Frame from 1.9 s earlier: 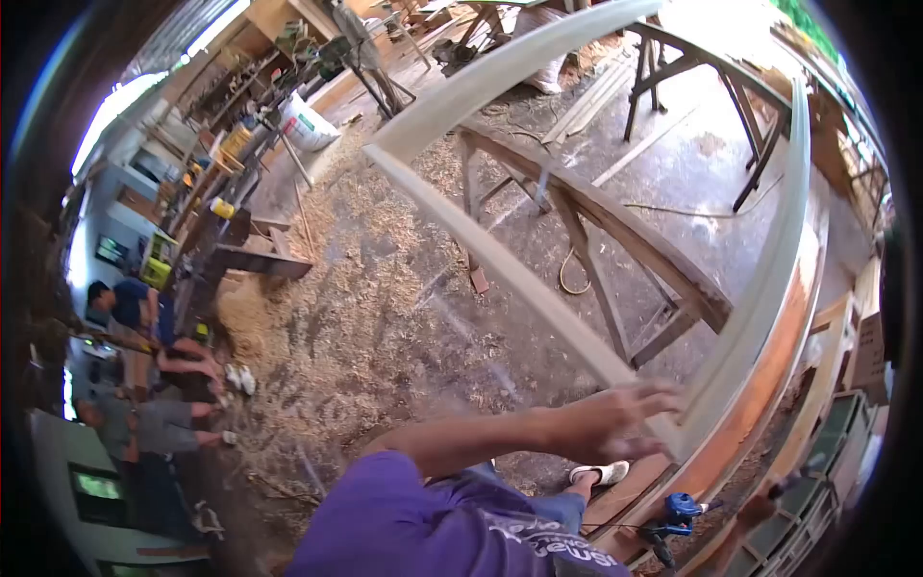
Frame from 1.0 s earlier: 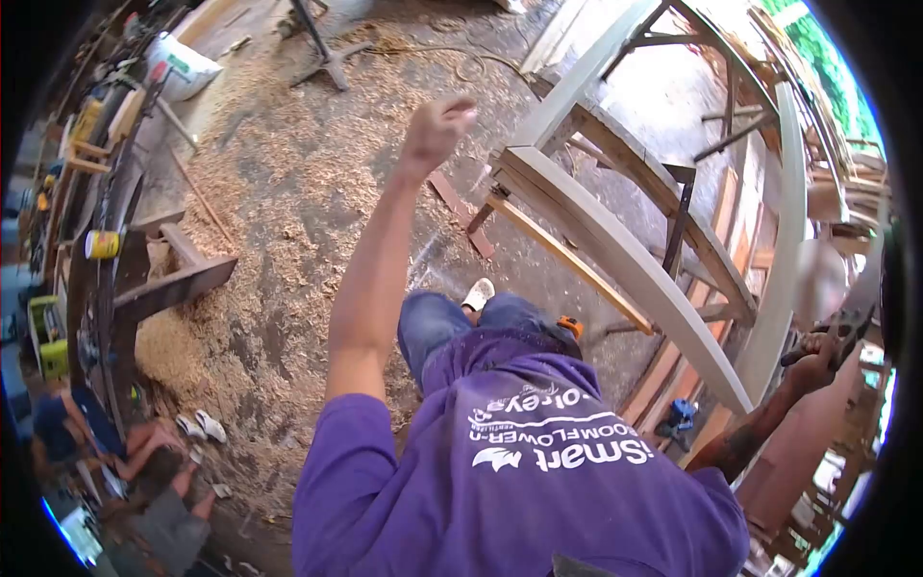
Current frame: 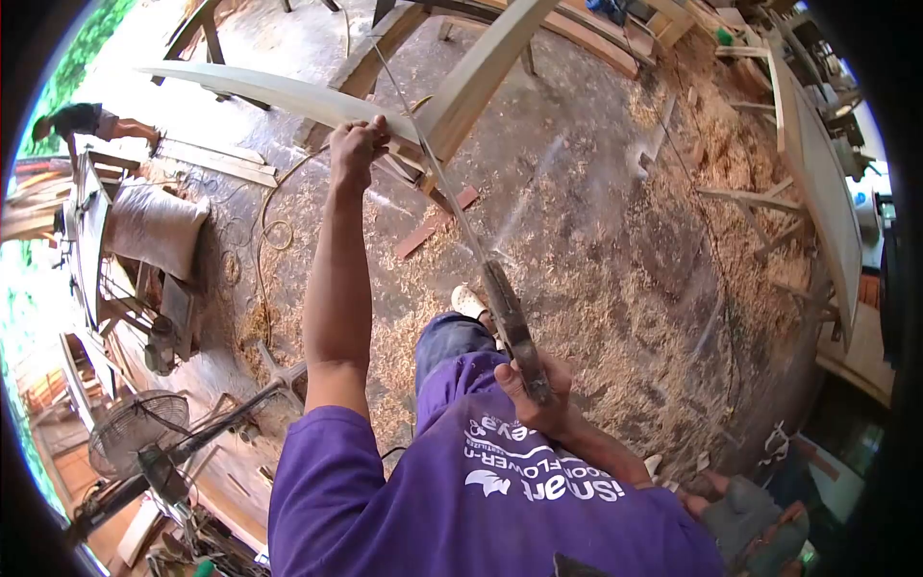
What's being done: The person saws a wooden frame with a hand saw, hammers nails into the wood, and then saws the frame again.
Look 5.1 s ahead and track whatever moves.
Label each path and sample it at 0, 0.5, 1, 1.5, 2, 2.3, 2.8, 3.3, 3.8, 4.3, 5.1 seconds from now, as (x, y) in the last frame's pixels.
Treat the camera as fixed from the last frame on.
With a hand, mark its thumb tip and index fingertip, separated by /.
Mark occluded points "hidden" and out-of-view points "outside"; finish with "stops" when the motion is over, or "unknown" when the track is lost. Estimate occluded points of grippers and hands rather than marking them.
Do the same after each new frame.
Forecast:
hand saw: (464, 224) (458, 275) (443, 207) (568, 255) (509, 331) (492, 247) (480, 194) (449, 191) (440, 191) stops
left hand: (381, 117)/(383, 125) (382, 109)/(383, 116) (378, 107)/(381, 115) (381, 167)/(403, 184) (516, 275)/(525, 300) (482, 217)/(490, 234) (379, 188)/(386, 184) (382, 93)/(395, 70) (380, 73)/(384, 38) (391, 79)/(393, 49) (393, 87)/(383, 63)
right hand: (502, 369)/(515, 373) (474, 414)/(488, 420) (462, 323)/(470, 323) (558, 448)/(547, 439) (499, 398)/(492, 394) (481, 340)/(495, 322) (475, 258)/(482, 256) (449, 234)/(457, 232) (437, 230)/(447, 230) (438, 236)/(449, 235) (451, 246)/(453, 245)

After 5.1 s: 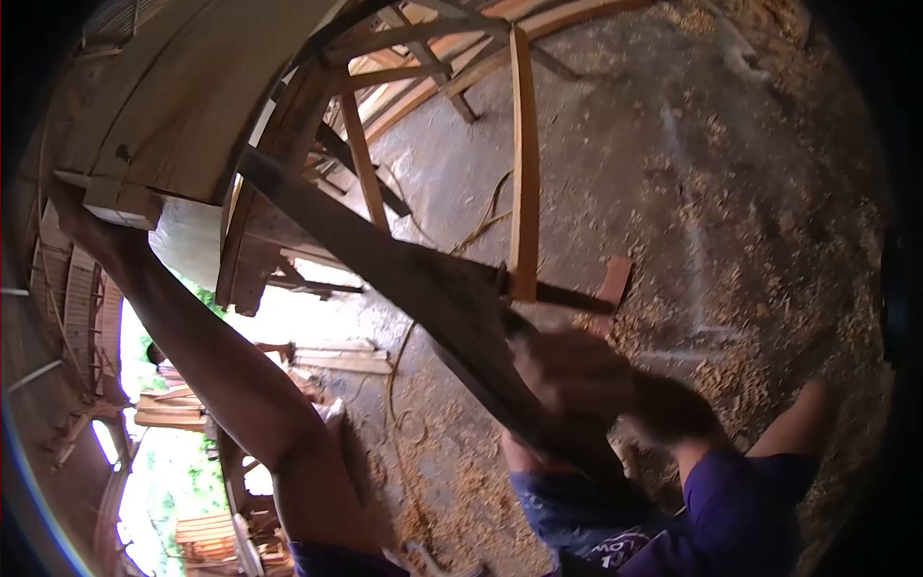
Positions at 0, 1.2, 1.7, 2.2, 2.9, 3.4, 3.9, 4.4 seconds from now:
hand saw: (404, 274) (394, 269) (438, 348) (504, 374) (376, 352) (534, 418) (555, 439) (547, 447)
left hand: (109, 149)/(69, 143) (106, 139)/(98, 136) (106, 137)/(83, 137) (87, 144)/(115, 143) (97, 140)/(108, 129) (99, 129)/(129, 135) (97, 127)/(130, 136) (98, 135)/(129, 142)
right hand: (530, 409)/(547, 401) (498, 425)/(513, 413) (577, 493)/(590, 488) (617, 572)/(617, 555) (486, 518)/(506, 512) outside outside outside

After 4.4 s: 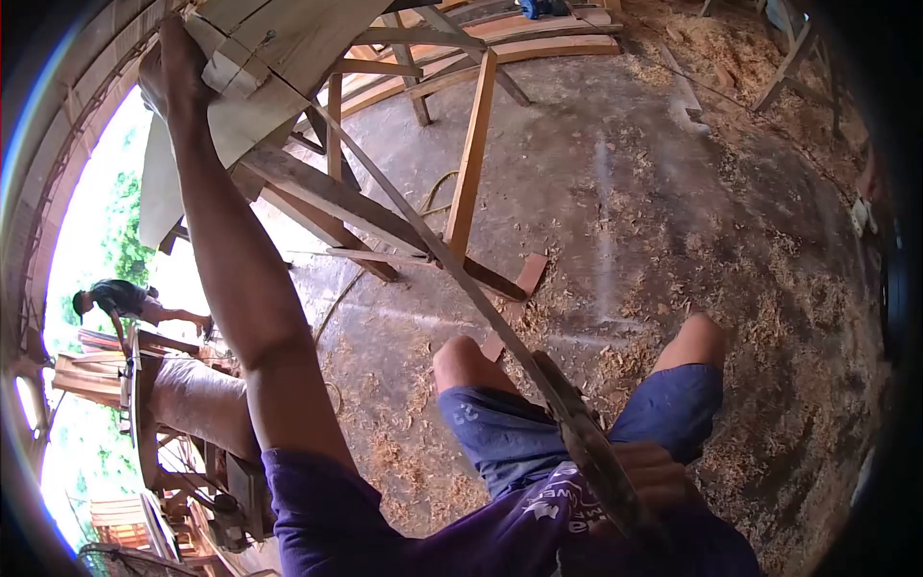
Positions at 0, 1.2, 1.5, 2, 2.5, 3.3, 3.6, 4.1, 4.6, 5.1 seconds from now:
hand saw: (490, 310) (482, 295) (371, 187) (381, 218) (450, 288) (413, 207) (468, 285) (488, 300) (466, 290) (401, 213)
left hand: (181, 20)/(190, 42) (189, 21)/(199, 47) (192, 27)/(206, 40) (193, 29)/(209, 41) (185, 25)/(199, 47) (174, 30)/(193, 41) (175, 28)/(191, 54) (178, 30)/(193, 47) (188, 43)/(197, 47) (199, 38)/(202, 45)
right hand: (599, 529)/(591, 497) (581, 542)/(578, 509) (405, 304)/(389, 237) (441, 394)/(435, 312) (549, 508)/(581, 486) (451, 323)/(477, 308) (534, 426)/(539, 420) (556, 472)/(559, 450) (534, 455)/(557, 429) (452, 395)/(467, 332)

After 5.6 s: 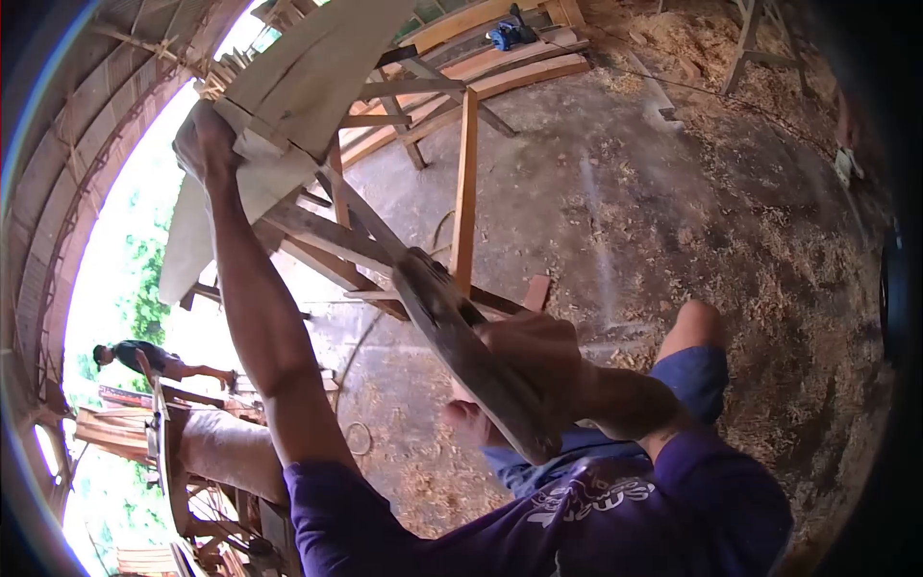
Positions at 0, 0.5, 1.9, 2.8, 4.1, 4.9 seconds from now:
hand saw: (411, 271) (418, 252) (422, 260) (596, 263) (530, 264) (507, 264)
left hand: (211, 107)/(214, 111) (209, 102)/(215, 118) (210, 95)/(222, 105) (188, 107)/(167, 102) (159, 122)/(147, 111) (181, 140)/(210, 150)
right hand: (478, 402)/(494, 381) (492, 387)/(495, 348) (496, 384)/(501, 373) (698, 434)/(693, 410) (561, 332)/(562, 321) (576, 321)/(574, 317)

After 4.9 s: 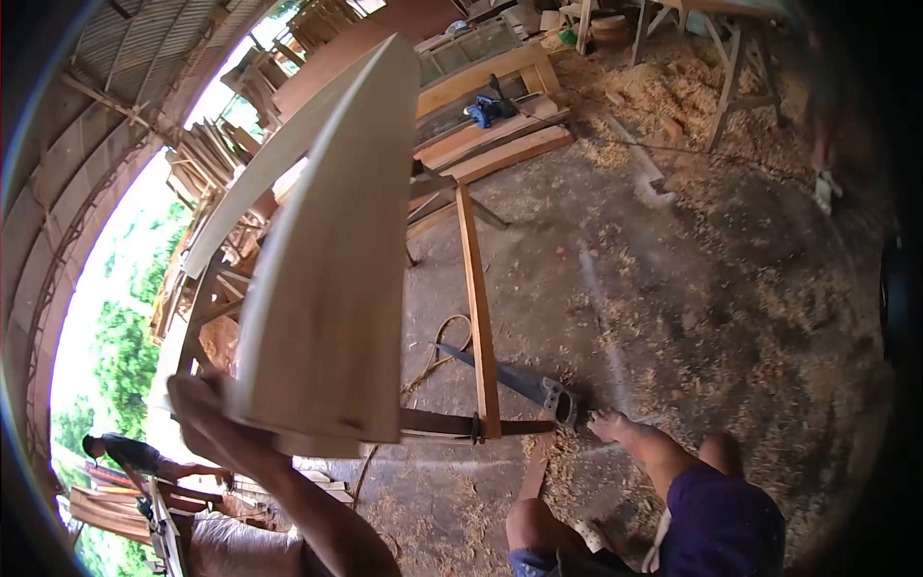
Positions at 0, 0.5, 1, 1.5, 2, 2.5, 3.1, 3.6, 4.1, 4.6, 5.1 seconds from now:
claw hammer with orange and black handle: hidden hidden hidden (454, 32) (454, 32) (462, 41) (421, 18) (293, 24) (151, 155) (215, 100) (459, 86)
left hand: (174, 393)/(216, 389) (227, 355)/(266, 380) (345, 255)/(305, 282) (390, 18)/(386, 25) (410, 49)/(382, 60) (417, 55)/(389, 57) (493, 46)/(473, 52) (620, 114)/(623, 138) (762, 326)/(757, 348) outside (212, 359)/(217, 355)
right hand: (598, 430)/(594, 424) (755, 371)/(758, 369) (715, 150)/(720, 153) (562, 23)/(566, 25) (468, 22)/(466, 22) (481, 48)/(485, 46) (407, 20)/(415, 27) (289, 13)/(293, 19) (132, 135)/(145, 141) (212, 104)/(227, 109) (545, 138)/(594, 161)

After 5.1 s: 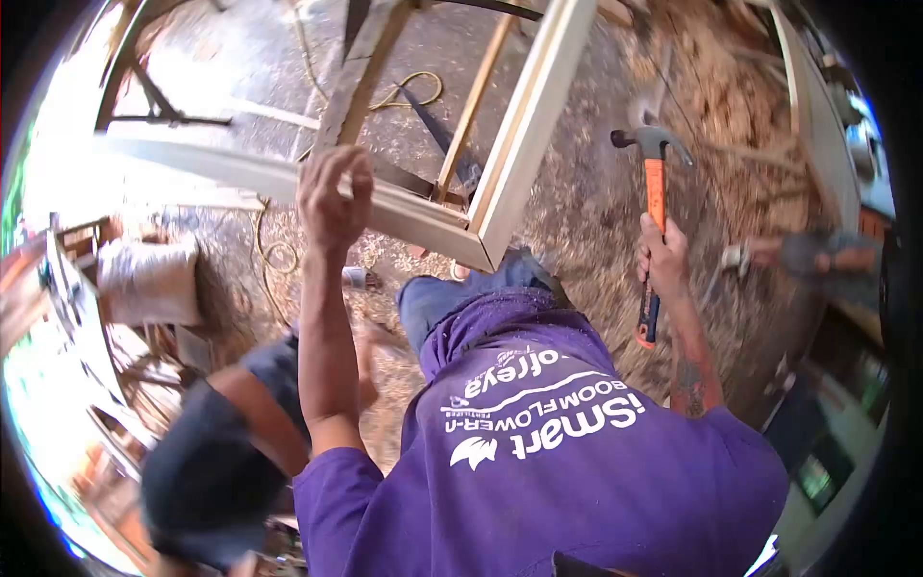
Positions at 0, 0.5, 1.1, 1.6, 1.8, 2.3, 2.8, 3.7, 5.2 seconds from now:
claw hammer with orange and black handle: (656, 216) (571, 322) (357, 331) (344, 273) (359, 308) (361, 329) (458, 372) (492, 299) (375, 337)
left hand: (364, 161)/(360, 151) (591, 122)/(608, 107) (593, 144)/(555, 131) (593, 138)/(567, 129) (591, 136)/(564, 124) (586, 132)/(562, 114) (444, 268)/(514, 245) (459, 258)/(493, 242) (560, 166)/(554, 163)
right hand: (648, 220)/(647, 239) (578, 308)/(568, 314) (378, 335)/(374, 329) (363, 258)/(352, 279) (368, 300)/(361, 318) (367, 316)/(368, 320) (438, 372)/(442, 374) (480, 333)/(481, 325) (392, 337)/(380, 366)

